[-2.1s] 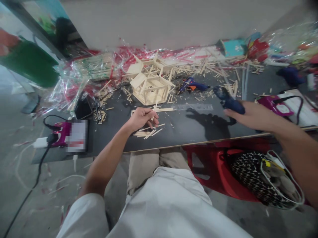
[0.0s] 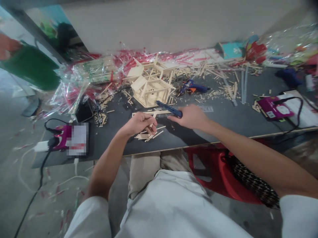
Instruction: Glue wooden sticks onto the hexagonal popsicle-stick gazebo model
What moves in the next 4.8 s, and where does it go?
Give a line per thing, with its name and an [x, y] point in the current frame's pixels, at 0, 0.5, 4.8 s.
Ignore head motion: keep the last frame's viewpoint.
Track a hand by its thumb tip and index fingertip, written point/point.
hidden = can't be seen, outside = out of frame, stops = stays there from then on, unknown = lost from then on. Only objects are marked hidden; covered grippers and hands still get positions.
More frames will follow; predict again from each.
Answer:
blue ratchet cutter: [172, 110] [209, 110] [220, 115]
left hand: [160, 121]/[155, 126] [147, 115]/[147, 118] [152, 120]/[151, 123]
right hand: [168, 118]/[179, 121] [205, 115]/[214, 111] unknown

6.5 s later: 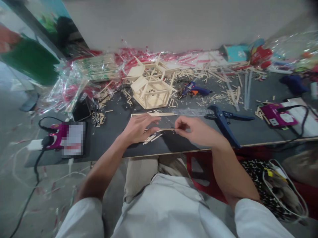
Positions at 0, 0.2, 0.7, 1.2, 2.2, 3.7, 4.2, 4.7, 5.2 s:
flat wooden popsicle stick: [166, 130] [167, 125] [162, 115] [158, 113] [161, 122] [160, 117] [163, 113] [163, 115] [161, 110]
left hand: [159, 128]/[160, 121] [158, 126]/[159, 126] [153, 117]/[153, 119] [152, 115]/[153, 116] [152, 128]/[154, 130] [156, 119]/[156, 117] [153, 115]/[153, 117] [154, 117]/[155, 122] [155, 116]/[152, 121]
right hand: [174, 130]/[177, 130] [173, 127]/[177, 127] [206, 96]/[206, 93] [161, 113]/[164, 112] [163, 120]/[166, 117] [160, 119]/[163, 117] [166, 109]/[171, 109] [237, 123]/[233, 117] [228, 130]/[236, 115]

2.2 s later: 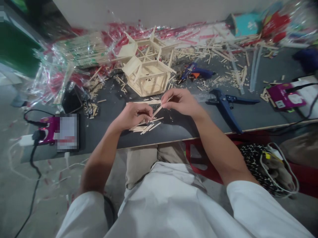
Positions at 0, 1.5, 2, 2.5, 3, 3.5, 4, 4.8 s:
blue ratchet cutter: [226, 104] [226, 104] [226, 104] [226, 104] [229, 105] [204, 108] [175, 109] [161, 113]
flat wooden popsicle stick: [158, 110] [157, 105] [160, 100] [160, 102] [158, 97] [158, 92] [156, 95] [155, 99]
left hand: [149, 117]/[150, 119] [152, 107]/[153, 105] [149, 102]/[150, 105] [150, 105]/[152, 110] [151, 103]/[149, 109] [153, 100]/[155, 108] [152, 102]/[156, 107] [154, 105]/[145, 116]
right hand: [160, 108]/[164, 104] [157, 106]/[160, 104] [164, 95]/[169, 95] [240, 107]/[236, 101] [229, 115]/[239, 99] [203, 119]/[202, 123] [174, 120]/[174, 123] [163, 126]/[161, 116]

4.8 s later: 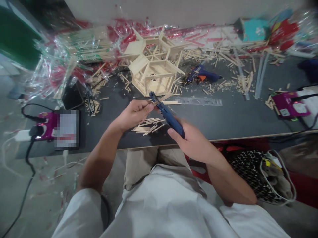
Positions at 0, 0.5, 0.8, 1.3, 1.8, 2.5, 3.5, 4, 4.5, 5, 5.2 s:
blue ratchet cutter: [167, 115] [164, 112] [162, 110] [163, 112] [165, 112] [164, 111] [182, 114] [189, 115] [185, 119] stops
left hand: [161, 106]/[150, 117] [159, 105]/[154, 115] [159, 105]/[154, 116] [160, 105]/[154, 116] [161, 105]/[155, 117] [163, 106]/[156, 118] [163, 107]/[166, 112] [165, 113]/[166, 105] [160, 113]/[164, 115] [155, 116]/[164, 117] [160, 113]/[165, 114]
right hand: [168, 129]/[165, 117] [168, 119]/[171, 132] [168, 120]/[171, 131] [166, 121]/[169, 130] [169, 122]/[169, 123] [170, 113]/[170, 128] unknown

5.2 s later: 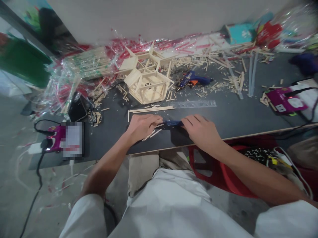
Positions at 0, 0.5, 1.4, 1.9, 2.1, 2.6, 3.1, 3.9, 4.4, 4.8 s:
blue ratchet cutter: [175, 123] [171, 109] [182, 115] [200, 128] [202, 133] [211, 137] [215, 140] [216, 132] [181, 119] [176, 119]
long thin wooden stick: hidden hidden hidden [155, 110] [155, 110] [164, 110] [161, 115] [159, 111] stops
left hand: [156, 120]/[161, 120] [172, 135]/[161, 134] [168, 140]/[150, 141] [173, 145]/[168, 147] [175, 150]/[164, 152] [155, 109]/[159, 108] [139, 116]/[140, 115] [93, 138]/[76, 132] [155, 104]/[154, 107] [153, 105]/[149, 109]
right hand: [188, 124]/[185, 126] [166, 121]/[168, 122] [184, 129]/[186, 133] [202, 143]/[192, 141] [195, 158]/[179, 138] [204, 158]/[195, 140] [205, 158]/[202, 141] [205, 146]/[199, 133] [174, 133]/[173, 126] [171, 131]/[169, 124]

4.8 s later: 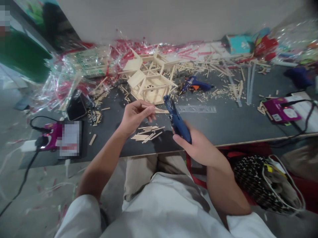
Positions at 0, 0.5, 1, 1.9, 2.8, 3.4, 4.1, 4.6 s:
blue ratchet cutter: [178, 122] [166, 120] [159, 122] [160, 117] [162, 115] [166, 118] stops
flat wooden popsicle stick: [151, 108] [154, 104] [152, 109] [155, 108] [157, 107] [162, 110] stops
left hand: [157, 107]/[152, 111] [156, 104]/[151, 111] [153, 111]/[144, 122] [158, 113]/[150, 123] [158, 108]/[155, 119] [164, 115]/[154, 124] [165, 116]/[159, 123] [165, 114]/[159, 121]
right hand: [173, 134]/[171, 127] [161, 131]/[161, 121] [156, 134]/[157, 121] [162, 130]/[162, 124] [164, 120]/[169, 133] [168, 123]/[175, 137] [168, 123]/[175, 135] [168, 121]/[176, 132]

